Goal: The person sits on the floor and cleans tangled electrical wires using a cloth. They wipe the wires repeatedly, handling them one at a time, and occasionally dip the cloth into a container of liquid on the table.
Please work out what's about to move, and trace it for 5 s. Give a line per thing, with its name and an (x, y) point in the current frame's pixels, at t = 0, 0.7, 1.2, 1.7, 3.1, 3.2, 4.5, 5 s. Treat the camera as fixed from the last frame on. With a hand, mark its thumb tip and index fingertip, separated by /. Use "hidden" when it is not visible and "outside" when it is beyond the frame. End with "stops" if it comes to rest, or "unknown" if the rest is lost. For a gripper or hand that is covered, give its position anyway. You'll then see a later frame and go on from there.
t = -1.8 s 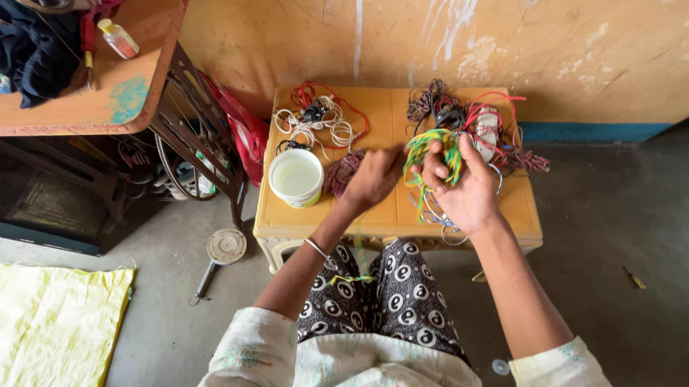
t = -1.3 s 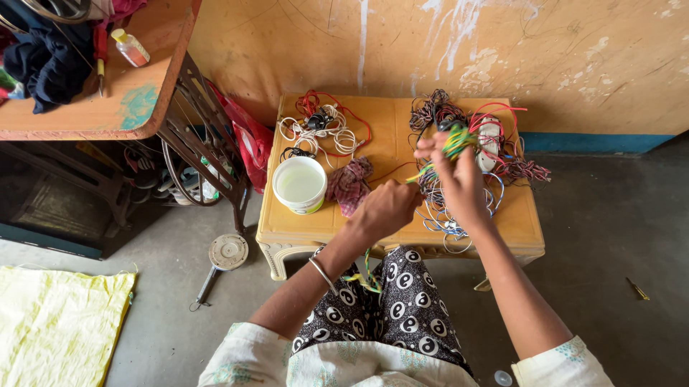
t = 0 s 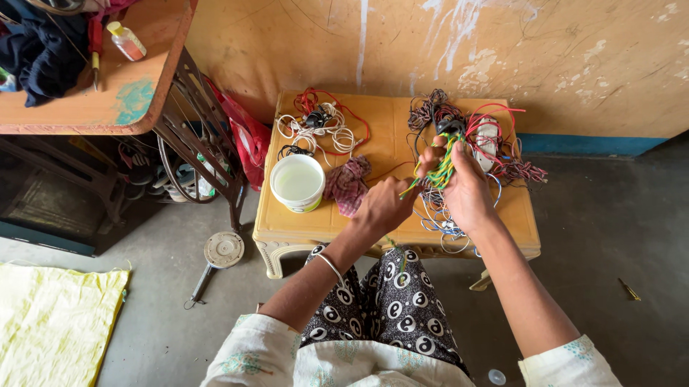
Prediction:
green and yellow twisted wire: (442, 163) (434, 154) (428, 181) (451, 178) (408, 188) (408, 188) (418, 196) (418, 203)
left hand: (417, 192)/(416, 187) (406, 188)/(400, 190) (416, 177)/(410, 172) (427, 171)/(430, 159) (397, 184)/(389, 164) (398, 183)/(389, 165) (400, 186)/(403, 172) (404, 191)/(409, 184)
right hand: (459, 146)/(435, 146) (412, 176)/(414, 164) (434, 161)/(425, 195) (480, 149)/(457, 191) (443, 171)/(437, 155) (440, 174)/(431, 161) (413, 187)/(401, 171) (429, 189)/(418, 174)

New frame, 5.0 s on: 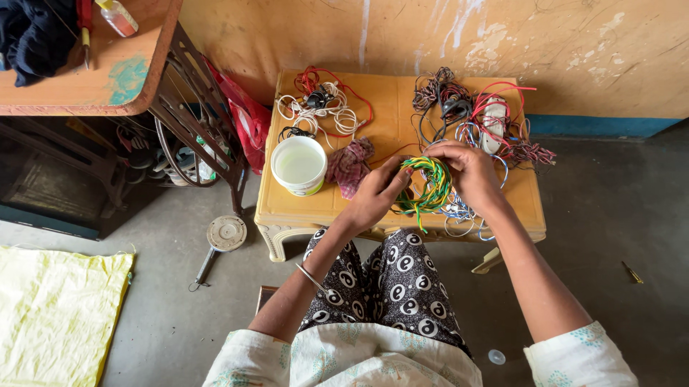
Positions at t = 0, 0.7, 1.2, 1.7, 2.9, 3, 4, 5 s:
green and yellow twisted wire: (423, 184) (395, 177) (396, 174) (408, 179) (384, 173) (389, 171) (403, 170) (423, 189)
left hand: (409, 171)/(414, 165) (391, 164)/(386, 150) (393, 158)/(387, 147) (399, 165)/(397, 159) (380, 168)/(383, 156) (383, 160)/(387, 156) (399, 169)/(378, 124) (414, 189)/(404, 127)
right hand: (435, 169)/(424, 155) (470, 158)/(462, 158) (433, 179)/(429, 151) (436, 151)/(441, 142) (406, 184)/(389, 160) (424, 180)/(393, 149) (422, 169)/(428, 149) (432, 166)/(418, 165)

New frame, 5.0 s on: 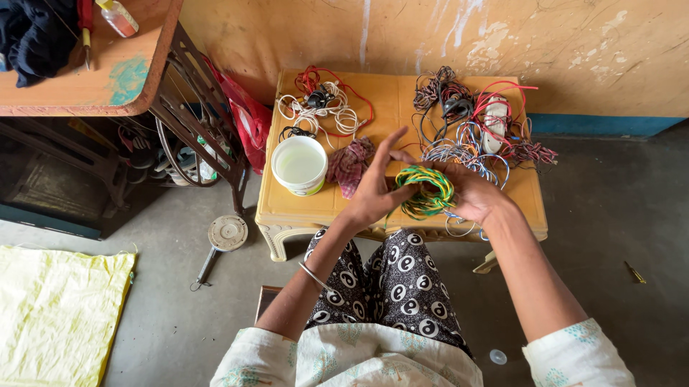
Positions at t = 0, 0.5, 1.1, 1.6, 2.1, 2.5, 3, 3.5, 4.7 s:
green and yellow twisted wire: (424, 191) (402, 189) (380, 193) (349, 192) (326, 143) stops
blue and white twisted wire: (481, 164) (481, 164) (481, 164) (481, 164) (481, 164) (475, 200) (528, 152) (517, 142) (560, 172)
left hand: (415, 190)/(405, 127) (398, 199)/(401, 194) (374, 204)/(369, 200) (336, 192)/(330, 184) (388, 236)/(387, 227) (380, 235)/(382, 229) (373, 224)/(377, 218) (435, 174)/(432, 163) outside
right hand: (433, 167)/(419, 166) (439, 168)/(437, 164) (443, 234)/(433, 232) (455, 256)/(446, 253) (478, 229)/(474, 220) (480, 200)/(489, 188) (610, 84)/(603, 78) (545, 47)/(551, 39) outside

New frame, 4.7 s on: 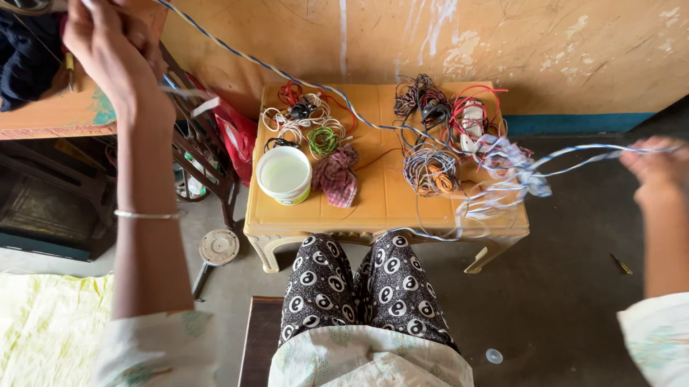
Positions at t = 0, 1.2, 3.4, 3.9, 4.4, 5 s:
blue and white twisted wire: (508, 172) (464, 160) (444, 188) (464, 145) (406, 174) (474, 187)
left hand: outside/(120, 14) (466, 139)/(463, 133) unknown
right hand: (655, 128)/(652, 131) (509, 50)/(504, 41) (609, 22)/outside (573, 54)/(593, 16) (432, 162)/(418, 123) (484, 188)/(472, 188)

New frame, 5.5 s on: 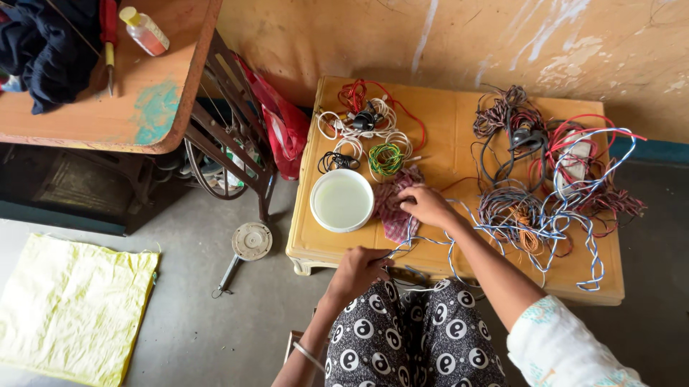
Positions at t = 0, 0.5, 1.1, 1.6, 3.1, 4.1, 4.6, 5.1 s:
blue and white twisted wire: (544, 220) (458, 226) (507, 199) (494, 170) (498, 181) (454, 213) (464, 219) (474, 217)
pink checkered cloth: (396, 204) (458, 123) (418, 248) (388, 208) (392, 204) (409, 195) (425, 205) (425, 219)
left hand: (382, 262)/(390, 254) (374, 247)/(388, 235) (375, 184)/(378, 172) (385, 212)/(383, 210) (383, 149)/(380, 149) (394, 130)/(388, 133) (390, 137)/(384, 139) (389, 145)/(387, 146)
right hand: (404, 203)/(400, 196) (496, 111)/(502, 98) (448, 198)/(420, 200) (403, 178)/(400, 191) (433, 144)/(430, 130) (457, 126)/(444, 114) (471, 129)/(461, 119) (468, 135)/(461, 129)

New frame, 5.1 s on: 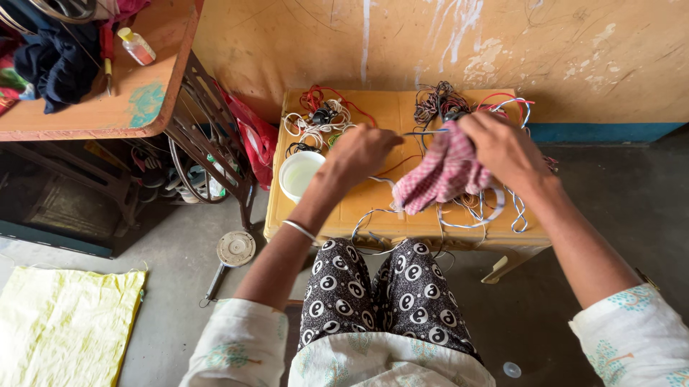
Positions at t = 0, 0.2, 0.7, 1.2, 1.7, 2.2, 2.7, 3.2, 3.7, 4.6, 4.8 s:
blue and white twisted wire: (479, 210) (485, 215) (487, 209) (475, 203) (479, 197) (473, 192) (475, 197) (477, 202) (474, 202) (479, 208) (479, 208)
pink checkered cloth: (444, 170) (453, 166) (444, 177) (429, 180) (438, 179) (426, 180) (420, 171) (435, 177) (424, 183) stops
left hand: (397, 142)/(394, 143) (399, 141)/(390, 143) (396, 144)/(394, 146) (421, 155)/(413, 155) (389, 154)/(380, 158) (403, 155)/(398, 159) (416, 133)/(407, 134) (383, 139)/(374, 140) (396, 150)/(389, 153) (390, 163)/(387, 167) (397, 163)/(395, 168)
right hand: (473, 132)/(466, 126) (479, 126)/(471, 122) (481, 139)/(470, 134) (464, 149)/(449, 144) (469, 137)/(455, 133) (460, 143)/(448, 138) (448, 128)/(434, 119) (466, 136)/(452, 129) (452, 148)/(435, 136) (452, 155)/(441, 149) (446, 155)/(436, 145)

